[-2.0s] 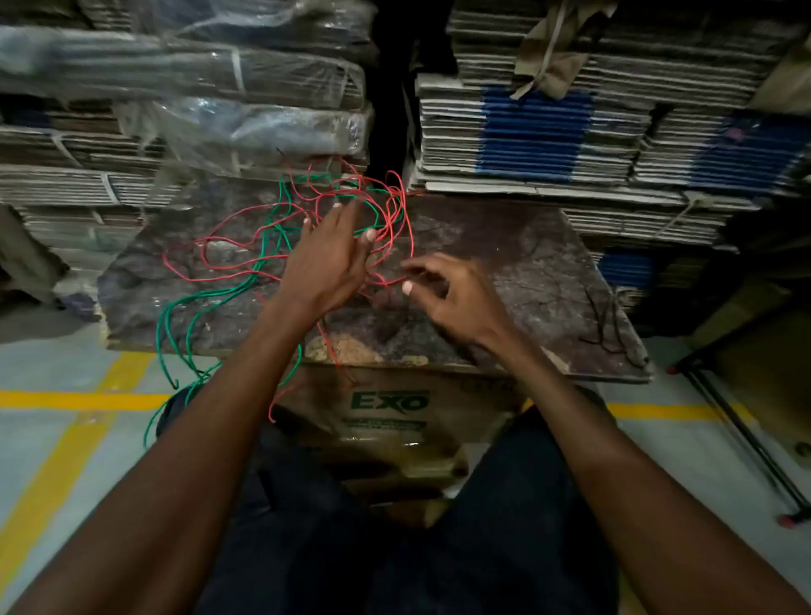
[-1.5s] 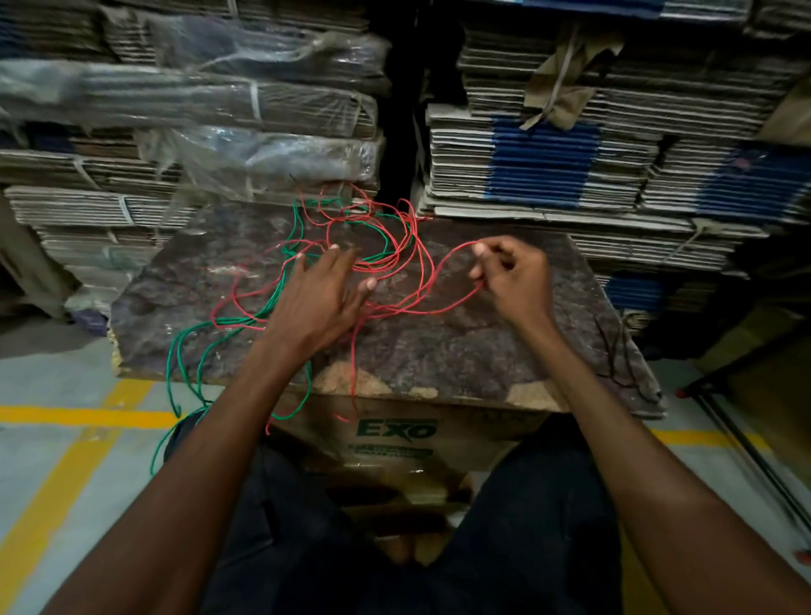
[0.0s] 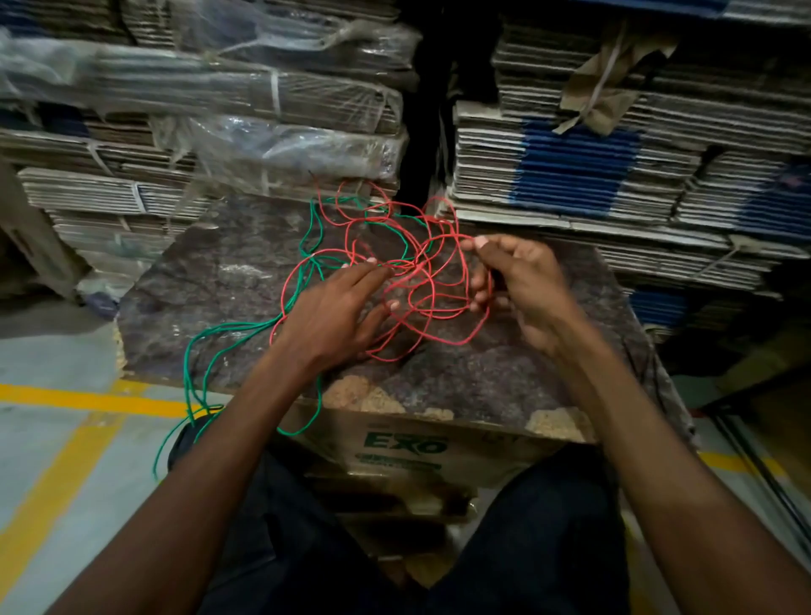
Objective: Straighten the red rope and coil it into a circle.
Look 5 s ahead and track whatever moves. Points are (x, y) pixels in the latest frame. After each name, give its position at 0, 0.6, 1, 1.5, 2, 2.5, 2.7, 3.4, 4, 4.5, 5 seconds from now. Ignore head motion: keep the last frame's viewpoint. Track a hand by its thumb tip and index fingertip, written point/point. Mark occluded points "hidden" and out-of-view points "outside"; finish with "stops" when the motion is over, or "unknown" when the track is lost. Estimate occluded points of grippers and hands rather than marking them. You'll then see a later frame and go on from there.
red rope: (424, 276) (429, 280) (437, 288) (429, 298) (426, 300) (422, 296) (432, 274) (432, 274) (455, 284) (425, 285) (424, 273)
left hand: (390, 306)/(387, 272) (361, 269)/(364, 239) (382, 267)/(384, 236) (426, 271)/(436, 260) (389, 272)/(404, 267) (395, 277)/(402, 269) (390, 271)/(393, 270) (372, 217)/(375, 209) (441, 278)/(448, 266) (405, 275)/(419, 267) (421, 227)/(426, 217)
right hand: (477, 240)/(461, 248) (458, 275)/(451, 280) (475, 280)/(465, 269) (440, 300)/(434, 285) (450, 295)/(447, 292) (437, 303)/(434, 300) (459, 261)/(463, 258) (520, 203)/(520, 199) (507, 206)/(505, 201) (479, 232)/(480, 227) (441, 264)/(439, 258)

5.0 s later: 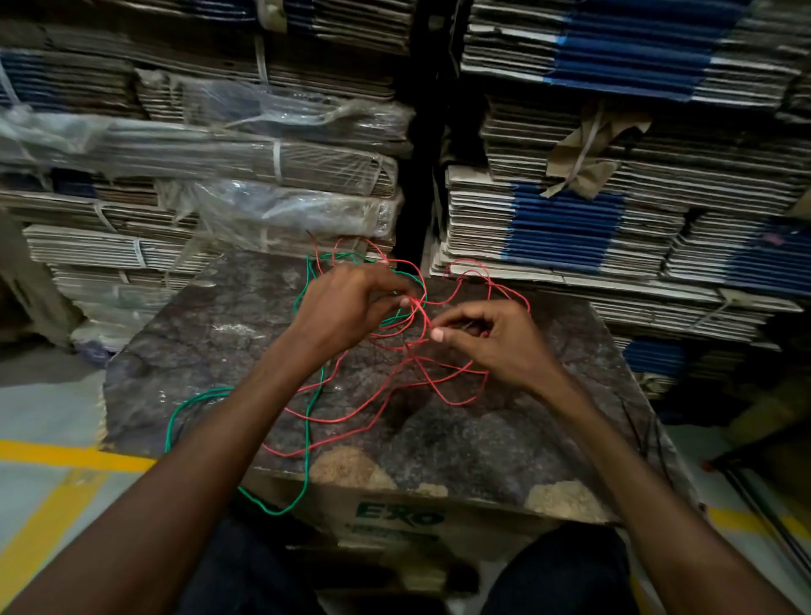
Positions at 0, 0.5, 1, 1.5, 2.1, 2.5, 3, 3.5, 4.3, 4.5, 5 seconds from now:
red rope: (416, 342) (420, 343) (414, 329) (432, 354) (414, 331) (417, 328) (412, 328) (417, 335) stops
left hand: (412, 297)/(417, 286) (449, 285)/(446, 284) (378, 222)/(401, 231) (441, 290)/(446, 308) (372, 193)/(378, 202) (407, 174)/(418, 201) (414, 254)/(400, 276) (404, 288)/(389, 324) (356, 205)/(359, 218) (325, 153)/(338, 170) (417, 266)/(406, 294)
right hand: (433, 333)/(431, 328) (450, 323)/(447, 289) (462, 318)/(447, 322) (468, 253)/(466, 260) (433, 330)/(447, 341) (456, 315)/(472, 316) (470, 281)/(478, 285) (482, 218)/(483, 211) (438, 302)/(437, 324) (432, 334)/(442, 360) (464, 294)/(463, 298)

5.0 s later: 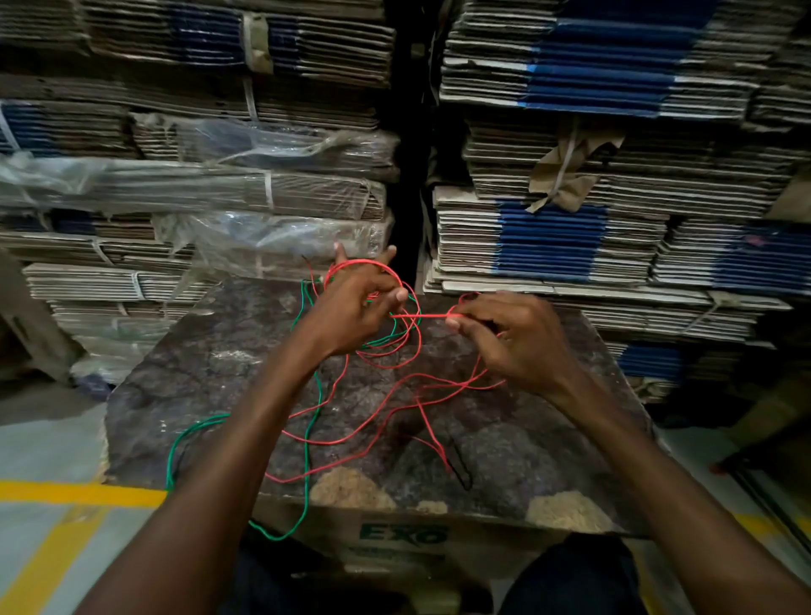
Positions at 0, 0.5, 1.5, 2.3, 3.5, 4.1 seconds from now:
red rope: (408, 355) (412, 371) (402, 359) (394, 353) stops
left hand: (405, 289)/(396, 316) (401, 328)/(388, 353) (350, 224)/(361, 238) (352, 249)/(361, 272) (358, 273)/(350, 296) (352, 268)/(343, 292)
right hand: (451, 315)/(451, 318) (451, 280)/(445, 276) (422, 353)/(417, 341) (487, 287)/(475, 285) (449, 307)/(441, 320) (442, 363)/(444, 366)

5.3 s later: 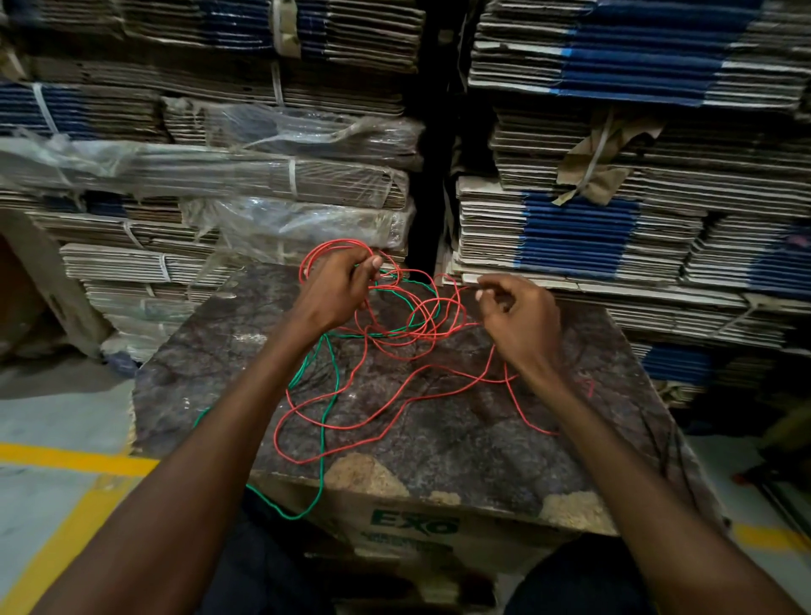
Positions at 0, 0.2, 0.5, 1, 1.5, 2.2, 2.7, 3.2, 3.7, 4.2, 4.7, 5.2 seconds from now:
left hand: (377, 254)/(368, 280) (377, 251)/(372, 276) (374, 247)/(371, 271) (388, 251)/(379, 277) (391, 251)/(382, 277) (384, 255)/(377, 280) (360, 264)/(352, 289) (363, 263)/(359, 289) (362, 252)/(366, 275) (343, 260)/(345, 283) (332, 263)/(332, 286) (331, 262)/(333, 284)
right hand: (482, 292)/(478, 281) (439, 310)/(442, 295) (445, 324)/(444, 328) (454, 322)/(474, 333) (475, 317)/(472, 291) (486, 319)/(485, 290) (551, 295)/(538, 285) (459, 325)/(447, 310) (434, 331)/(430, 319) (525, 304)/(506, 304) (558, 272)/(535, 296) (530, 284)/(534, 305)

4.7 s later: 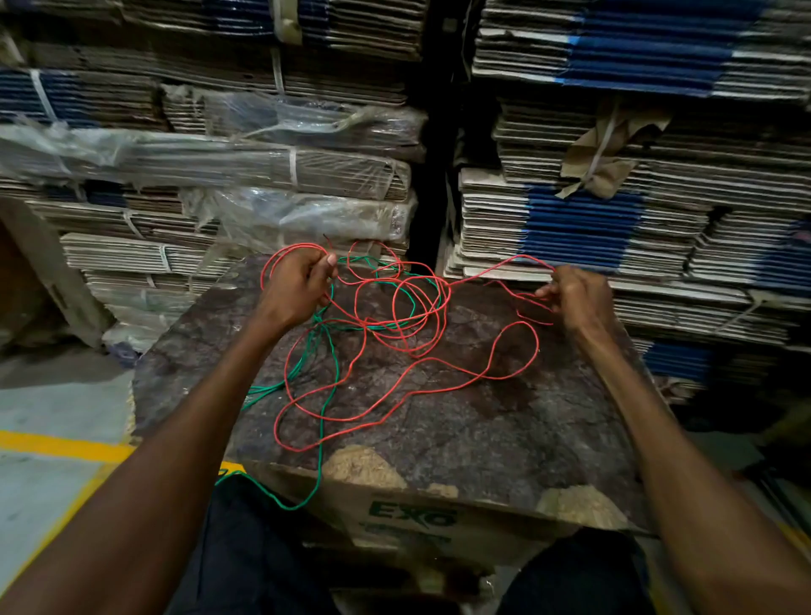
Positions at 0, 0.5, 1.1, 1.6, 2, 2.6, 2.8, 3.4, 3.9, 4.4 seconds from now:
red rope: (399, 332) (401, 332) (391, 331) (397, 333) (385, 324) (397, 316) (398, 321) (401, 322) (420, 326) (395, 309)
left hand: (332, 254)/(332, 277) (331, 253)/(333, 275) (348, 252)/(349, 276) (349, 249)/(351, 273) (362, 231)/(364, 255) (363, 235)/(372, 257) (378, 239)/(386, 261) (386, 230)/(394, 250) (422, 263)/(426, 291) (355, 207)/(355, 212)
right hand: (561, 266)/(537, 290) (532, 278)/(536, 298) (426, 330)/(424, 320) (508, 327)/(498, 323) (407, 330)/(414, 310) (516, 266)/(513, 262) (510, 311)/(488, 284) (451, 285)/(447, 291) (468, 259)/(476, 270) (491, 296)/(483, 332)

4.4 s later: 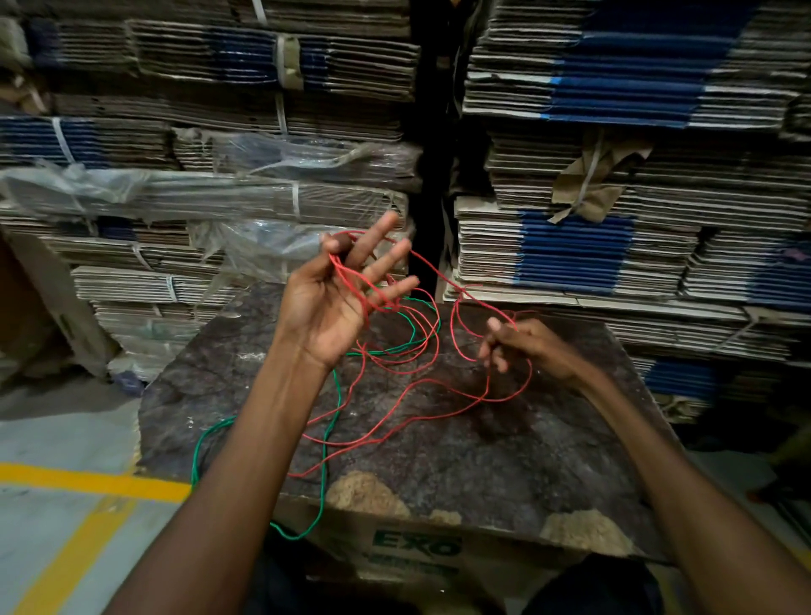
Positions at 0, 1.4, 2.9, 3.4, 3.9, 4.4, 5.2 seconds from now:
red rope: (393, 336) (404, 345) (393, 335) (394, 331) (403, 340) (410, 340) (399, 317)
left hand: (353, 241)/(352, 247) (421, 312)/(405, 339) (341, 228)/(360, 239) (336, 225)/(349, 239) (399, 308)/(386, 328) (411, 316)/(396, 345) (360, 226)/(360, 228)
right hand: (486, 322)/(480, 356) (447, 281)/(453, 285) (439, 368)/(447, 366) (439, 365)/(425, 351) (472, 299)/(471, 295) (502, 249)/(505, 245) (442, 330)/(451, 355)

